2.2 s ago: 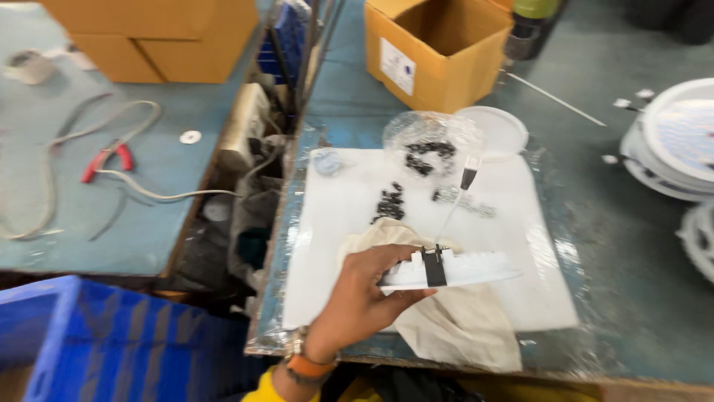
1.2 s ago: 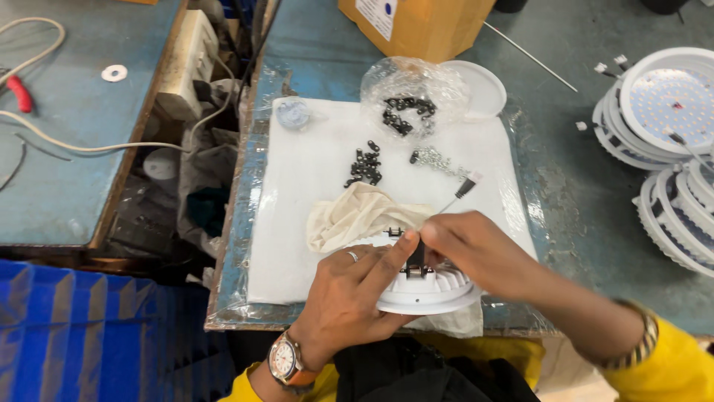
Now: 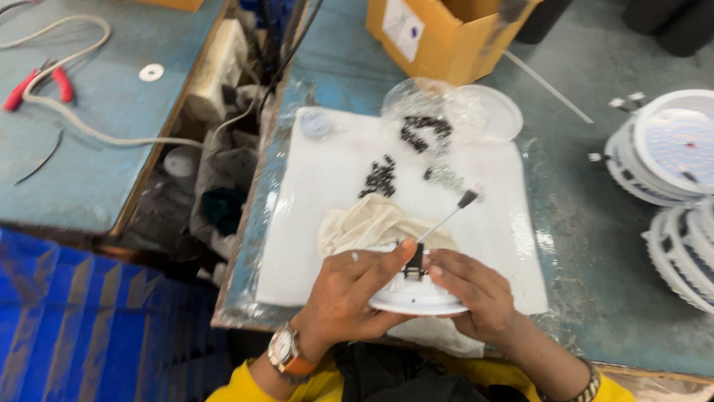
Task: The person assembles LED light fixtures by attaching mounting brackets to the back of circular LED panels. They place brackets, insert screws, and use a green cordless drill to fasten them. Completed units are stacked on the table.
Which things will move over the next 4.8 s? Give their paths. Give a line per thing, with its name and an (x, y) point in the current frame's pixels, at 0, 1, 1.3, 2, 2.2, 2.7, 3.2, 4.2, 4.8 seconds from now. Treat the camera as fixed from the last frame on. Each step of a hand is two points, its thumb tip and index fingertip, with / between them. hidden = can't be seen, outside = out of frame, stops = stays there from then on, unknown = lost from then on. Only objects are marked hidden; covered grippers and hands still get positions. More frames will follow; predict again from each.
round white LED panel with cable: (415, 288) (447, 272) (449, 279) (443, 282) (446, 281) (443, 273) (451, 273) (445, 276) (444, 265)
green electric screwdriver drill: (510, 9) (510, 9) (510, 9) (510, 9) (510, 9) outside (700, 267) (623, 295) (612, 292)
small silver screw: hidden (511, 224) (500, 242) (467, 291) (461, 290) (458, 280) (463, 284) (474, 286) hidden
left hand: (421, 313)/(411, 237) (461, 301)/(470, 228) (465, 306)/(477, 227) (456, 307)/(471, 228) (454, 307)/(467, 233) (457, 299)/(466, 227) (462, 302)/(472, 228) (472, 308)/(480, 229) (479, 304)/(484, 234)
right hand: (433, 304)/(439, 259) (510, 206)/(506, 203) (481, 292)/(476, 282) (475, 292)/(464, 280) (513, 243)/(509, 237) outside outside outside outside

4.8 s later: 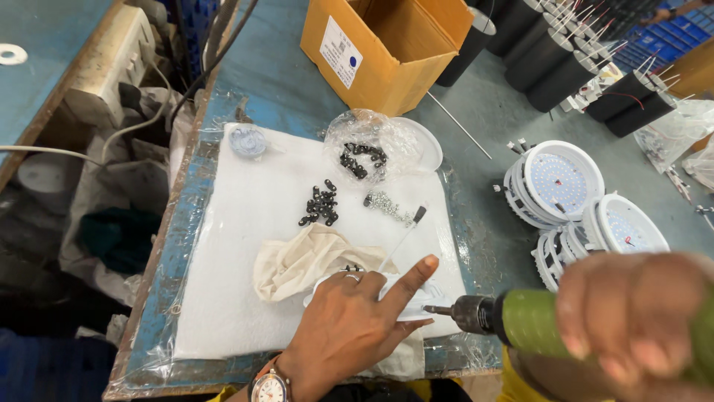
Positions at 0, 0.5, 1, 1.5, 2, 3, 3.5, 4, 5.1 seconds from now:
round white LED panel with cable: (390, 294) (389, 278) (394, 303) (366, 334) (385, 333) (393, 330) (396, 331) (399, 326) (401, 328)
green electric screwdriver drill: (552, 322) (539, 77) (539, 77) (539, 77) (539, 77) (539, 77) (539, 77) (531, 82) (565, 354)
small silver screw: hidden hidden hidden hidden (407, 210) (409, 334) (413, 337) (413, 334) (426, 336)
left hand: (423, 330)/(428, 263) (334, 275)/(309, 224) (397, 334)/(392, 276) (371, 350)/(396, 307) (382, 372)/(405, 297) (409, 354)/(427, 285) (409, 351)/(428, 284) (410, 348)/(427, 281) (424, 352)/(441, 283)
right hand: (657, 347)/(670, 339) (456, 286)/(456, 230) (400, 347)/(407, 305) (405, 343)/(411, 334) (411, 208)/(413, 205) (424, 343)/(417, 333) (450, 322)/(436, 318) (626, 40)/(569, 16) (659, 374)/(676, 347)

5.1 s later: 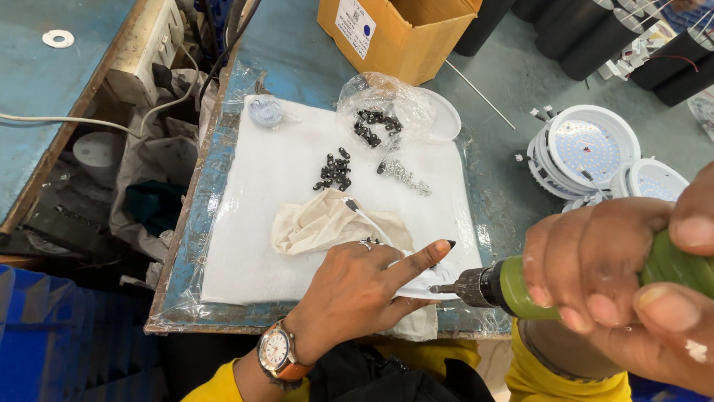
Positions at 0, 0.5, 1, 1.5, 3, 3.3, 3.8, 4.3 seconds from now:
round white LED panel with cable: (407, 281) (399, 271) (393, 293) (390, 287) (382, 275) stops
green electric screwdriver drill: (558, 287) (545, 291) (594, 287) (601, 140) outside outside outside hidden
small black plastic cable clamp: hidden hidden hidden hidden hidden (345, 164) (360, 172) (392, 277)
left hand: (430, 306)/(446, 238) (442, 303)/(455, 234) (403, 324)/(431, 267) (357, 312)/(368, 308) (381, 336)/(390, 294) (382, 333)/(390, 294) (385, 334)/(392, 292) (383, 342)/(396, 300)
right hand: (654, 303)/(670, 271) (627, 324)/(658, 279) (676, 261)/(668, 268) (532, 182)/(549, 152) (399, 186)/(397, 179) (353, 172)/(350, 167) (363, 183)/(359, 170) (404, 288)/(403, 280)

